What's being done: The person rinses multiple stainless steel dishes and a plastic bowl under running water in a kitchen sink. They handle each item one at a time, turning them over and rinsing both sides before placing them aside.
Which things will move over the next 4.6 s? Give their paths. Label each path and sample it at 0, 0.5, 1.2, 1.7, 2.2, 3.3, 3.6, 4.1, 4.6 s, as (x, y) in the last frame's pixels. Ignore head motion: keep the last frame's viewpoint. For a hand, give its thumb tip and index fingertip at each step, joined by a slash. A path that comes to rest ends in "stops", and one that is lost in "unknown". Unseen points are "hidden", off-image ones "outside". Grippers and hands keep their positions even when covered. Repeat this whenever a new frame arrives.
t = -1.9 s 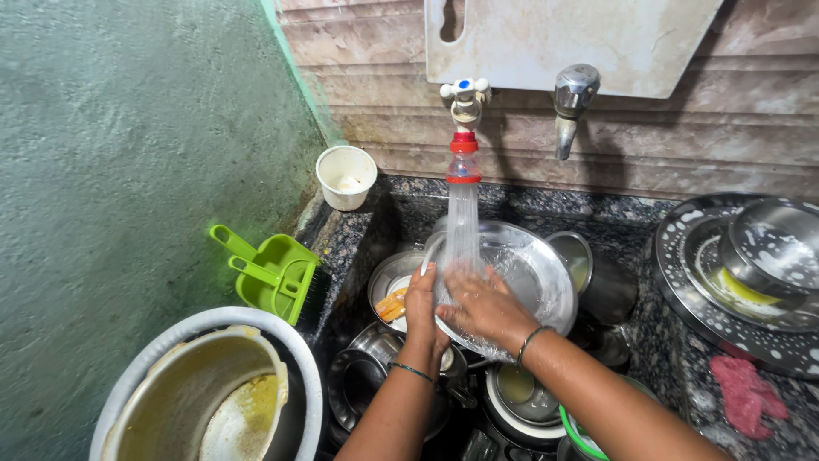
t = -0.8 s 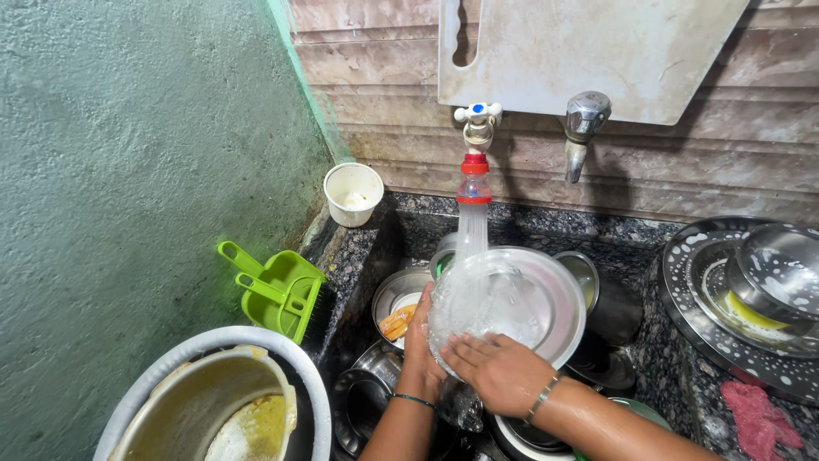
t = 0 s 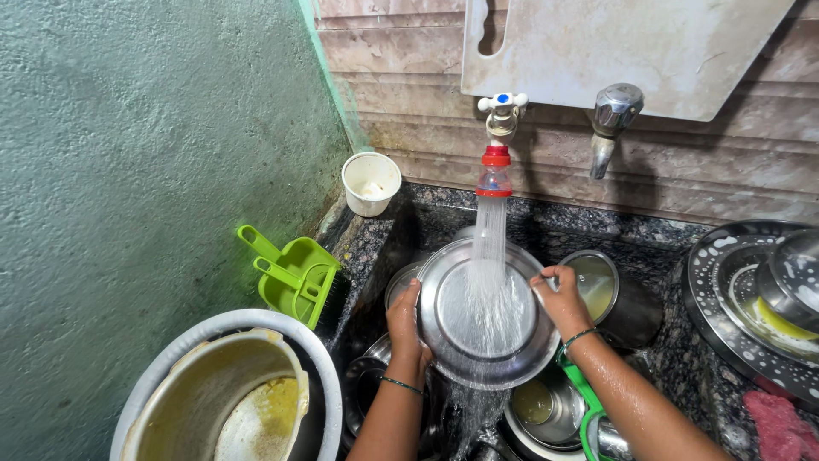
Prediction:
stainless steel plate: (486, 312) (487, 347) (494, 309) (481, 303) (497, 297) (522, 304) (535, 313) (556, 324) (592, 298)
left hand: (414, 279)/(427, 282) (408, 303)/(423, 310) (429, 287)/(428, 268) (450, 270)/(442, 248) (454, 271)/(449, 244) (454, 264)/(453, 252) (469, 271)/(466, 259) (481, 284)/(474, 270) (497, 283)/(489, 273)
right hand: (533, 280)/(547, 273) (538, 309)/(532, 304) (520, 252)/(508, 243) (484, 99)/(487, 83) (524, 158)/(552, 125) (607, 304)/(613, 282) (618, 313)/(626, 293) (643, 312)/(654, 286) (694, 303)/(702, 285)

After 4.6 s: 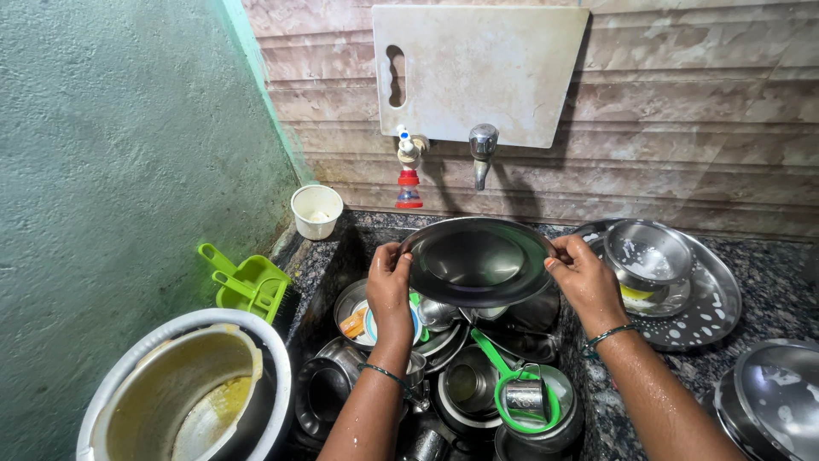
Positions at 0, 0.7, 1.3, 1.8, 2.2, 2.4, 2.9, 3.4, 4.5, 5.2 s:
stainless steel plate: (477, 261) (481, 267) (488, 270) (700, 166) outside outside outside hidden hidden hidden
left hand: (406, 253)/(403, 249) (414, 251)/(410, 246) (422, 250)/(418, 246) (564, 232)/(541, 191) (784, 263)/(764, 205) outside (805, 318)/(788, 260) (683, 267)/(666, 235) (446, 303)/(451, 297) (463, 290)/(469, 285)
right hand: (547, 260)/(552, 247) (553, 275)/(560, 263) (553, 280)/(566, 267) outside/(817, 153) outside outside outside outside (557, 329)/(556, 325) (614, 285)/(631, 252)

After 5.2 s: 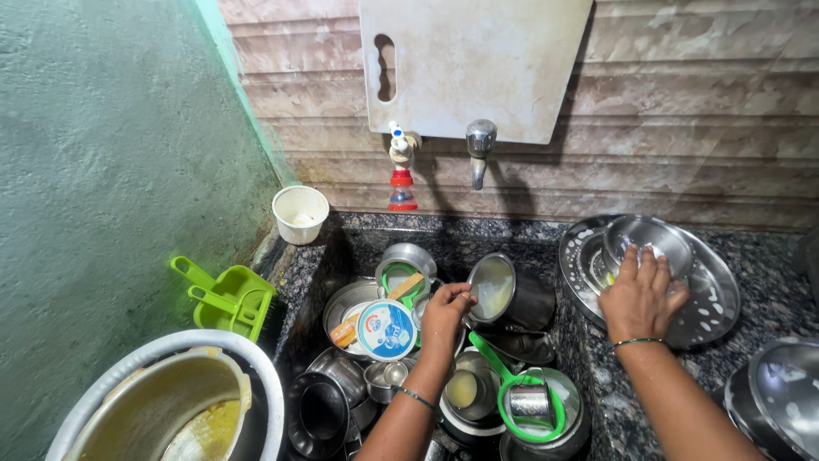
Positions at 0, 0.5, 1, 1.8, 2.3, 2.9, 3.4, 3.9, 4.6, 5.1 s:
small stainless steel bowl: (646, 248) (619, 230) (464, 304) (420, 282) (402, 254) (411, 250) (411, 287) (420, 256) (412, 262) (430, 276)
left hand: (464, 294)/(470, 288) (457, 297)/(458, 289) (466, 343)/(461, 321) (416, 283)/(408, 280) (405, 249)/(403, 250) (405, 231)/(405, 231) (379, 281)/(392, 280) (386, 255)/(400, 259) (391, 264)/(386, 248) (405, 270)/(407, 260)
right hand: (617, 283)/(635, 249) (595, 270)/(592, 263) (487, 337)/(477, 324) (441, 244)/(432, 220) (392, 146)/(404, 134) (419, 134)/(410, 114) (441, 263)/(425, 268) (397, 276)/(400, 269) (410, 302)/(411, 299) (402, 297)/(392, 288)

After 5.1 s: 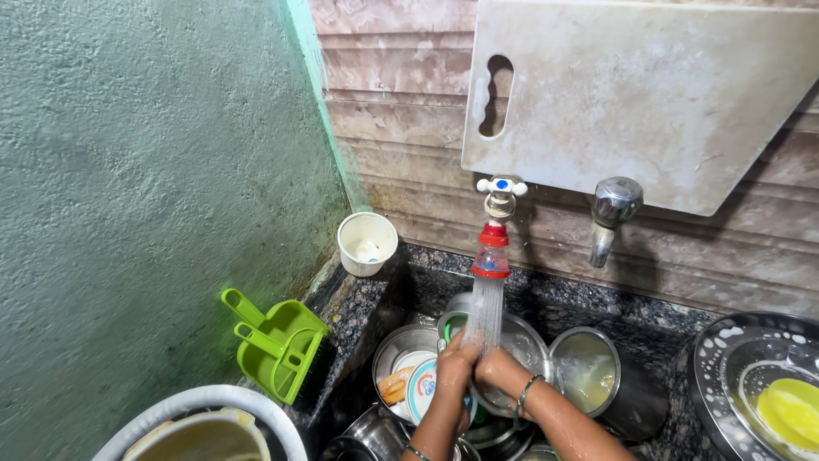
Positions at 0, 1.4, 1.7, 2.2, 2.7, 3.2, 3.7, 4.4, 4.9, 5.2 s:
small stainless steel bowl: (508, 359) (494, 368) (486, 367) (475, 390) (485, 414) (498, 432) (533, 404) (595, 459) (580, 440) outside
left hand: (478, 345)/(481, 330) (460, 345)/(462, 334) (450, 346)/(454, 336) (436, 369)/(438, 353) (439, 398)/(442, 371) (449, 418)/(444, 385) (491, 376)/(492, 352) (554, 419)/(561, 399) (540, 432)/(533, 398) (533, 423)/(532, 400)
right hand: (468, 370)/(458, 354) (490, 180)/(495, 163) (539, 272)/(561, 247) (572, 404)/(565, 356) (676, 459)/(710, 404) outside/(769, 447) outside/(683, 433) outside/(537, 457) outside outside

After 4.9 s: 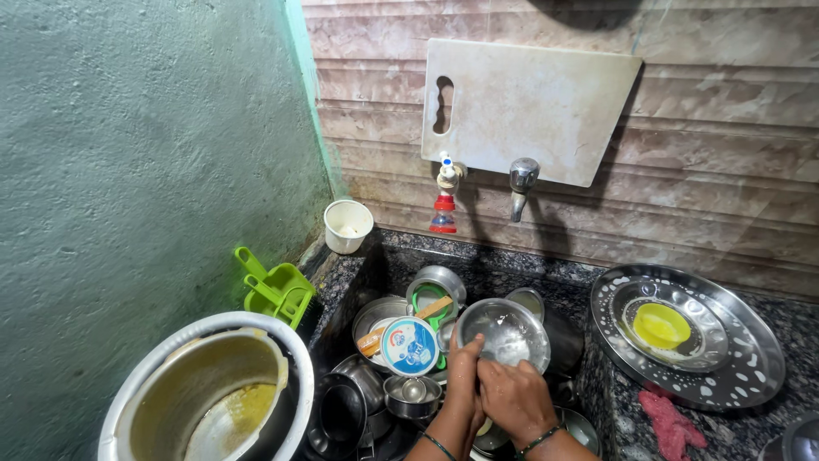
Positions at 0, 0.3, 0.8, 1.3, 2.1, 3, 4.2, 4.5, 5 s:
small stainless steel bowl: (503, 339) (501, 352) (506, 349) (523, 371) (529, 363) (524, 356) (499, 366) (535, 375) (484, 374)
left hand: (475, 335)/(472, 317) (472, 333)/(473, 323) (482, 325)/(484, 316) (488, 338)/(497, 335) (489, 337)/(498, 334) (492, 337)/(496, 326) (476, 339)/(479, 325) (519, 343)/(518, 326) (453, 365)/(470, 373)
right hand: (484, 380)/(481, 374) (496, 403)/(487, 383) (519, 395)/(499, 382) (504, 375)/(499, 361) (500, 329)/(497, 337) (494, 387)/(496, 380) (573, 358)/(554, 345) (563, 365)/(549, 368) (493, 335)/(481, 327)

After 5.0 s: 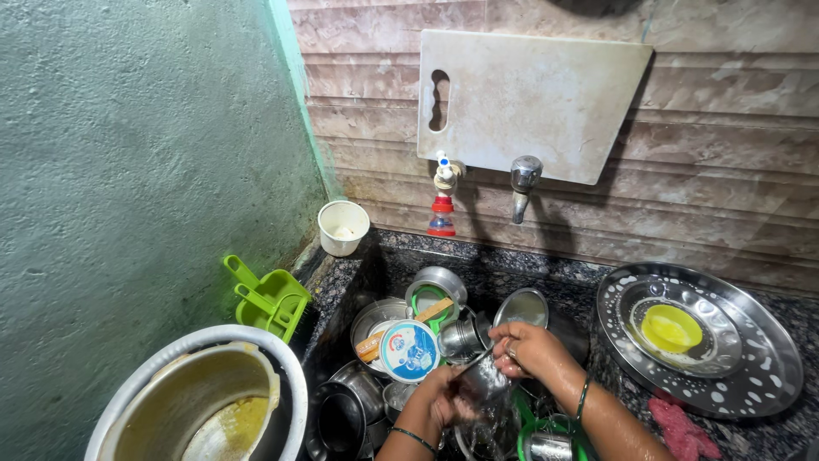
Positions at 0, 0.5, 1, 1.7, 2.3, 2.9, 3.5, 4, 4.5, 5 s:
small stainless steel bowl: (493, 380) (507, 346) (497, 356) (475, 337) (477, 354) (466, 347) (441, 276) (445, 285) (448, 303) (450, 306)
white tap handle with blue dot: (443, 163) (443, 163) (443, 163) (443, 163) (443, 163) (443, 163) (455, 157) (459, 166) stops
left hand: (460, 369)/(478, 377) (474, 324)/(494, 348) (507, 335)/(505, 344) (467, 294)/(482, 323) (506, 343)/(495, 356) (456, 312)/(466, 319) (448, 269)/(453, 260) (428, 262)/(436, 257) (402, 295)/(423, 296) (430, 291)/(432, 286)
right hand: (502, 340)/(489, 332) (492, 383)/(524, 289) (487, 371)/(479, 338) (453, 377)/(462, 311) (475, 352)/(465, 341) (476, 311)/(467, 316) (453, 169)/(459, 169) (495, 218)/(494, 203) (464, 278)/(454, 282) (442, 338)/(438, 334)

